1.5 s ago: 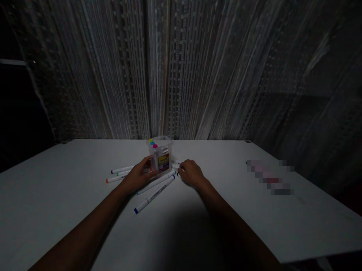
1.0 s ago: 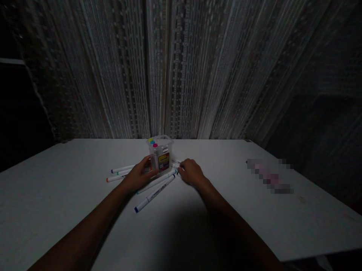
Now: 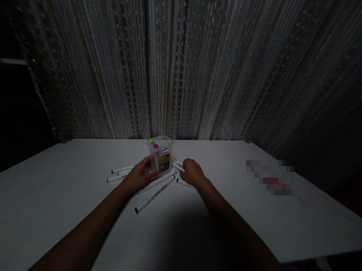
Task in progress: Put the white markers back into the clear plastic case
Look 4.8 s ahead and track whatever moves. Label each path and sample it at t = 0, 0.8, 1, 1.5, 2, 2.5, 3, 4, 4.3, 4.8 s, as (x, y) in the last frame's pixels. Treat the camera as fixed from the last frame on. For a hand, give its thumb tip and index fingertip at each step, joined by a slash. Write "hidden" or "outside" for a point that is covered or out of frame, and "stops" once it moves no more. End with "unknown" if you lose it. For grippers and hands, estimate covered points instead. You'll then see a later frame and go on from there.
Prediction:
white marker with red ends: (180, 168) (155, 132) (153, 142) stops
white marker with green ends: (178, 163) (178, 163) (178, 163) (178, 163) (178, 163) (180, 164) (188, 150) (186, 155) stops
right hand: (181, 170)/(183, 168) (156, 124)/(155, 122) (152, 134)/(154, 140) (154, 137)/(153, 140) (185, 154)/(182, 154) (184, 165)/(186, 164) (190, 148)/(188, 154) (185, 153)/(185, 152) (185, 152)/(183, 154) (186, 153)/(192, 148)

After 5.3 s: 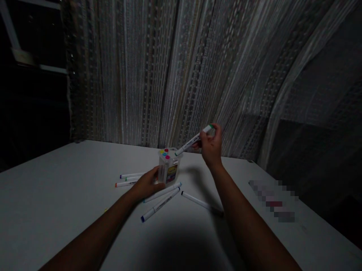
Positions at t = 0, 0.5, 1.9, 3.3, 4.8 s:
white marker with green ends: (195, 140) (168, 155) (172, 158) stops
white marker with black ends: (201, 203) (201, 203) (201, 203) (201, 203) (195, 145)
right hand: (199, 133)/(205, 129) (166, 151)/(166, 153) (189, 177)/(185, 177) (174, 144)/(172, 149) (203, 129)/(203, 129)

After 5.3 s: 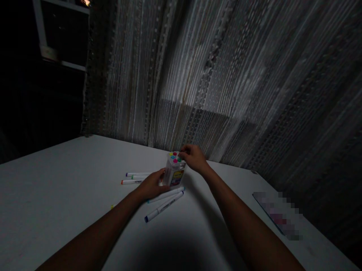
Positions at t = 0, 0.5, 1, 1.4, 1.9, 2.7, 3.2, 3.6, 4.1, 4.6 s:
left hand: (170, 188)/(171, 171) (170, 187)/(171, 171) (170, 187)/(171, 172) (170, 188)/(172, 173) (170, 188)/(172, 173) (169, 188)/(171, 172) (158, 185)/(165, 178) (157, 184)/(161, 180) (161, 182)/(162, 179) (161, 182)/(162, 178)
right hand: (181, 153)/(180, 153) (182, 154)/(179, 156) (178, 159)/(176, 159) (176, 158)/(178, 166) (174, 156)/(177, 166) (197, 152)/(193, 156) (184, 188)/(179, 185) (184, 192)/(181, 189) stops

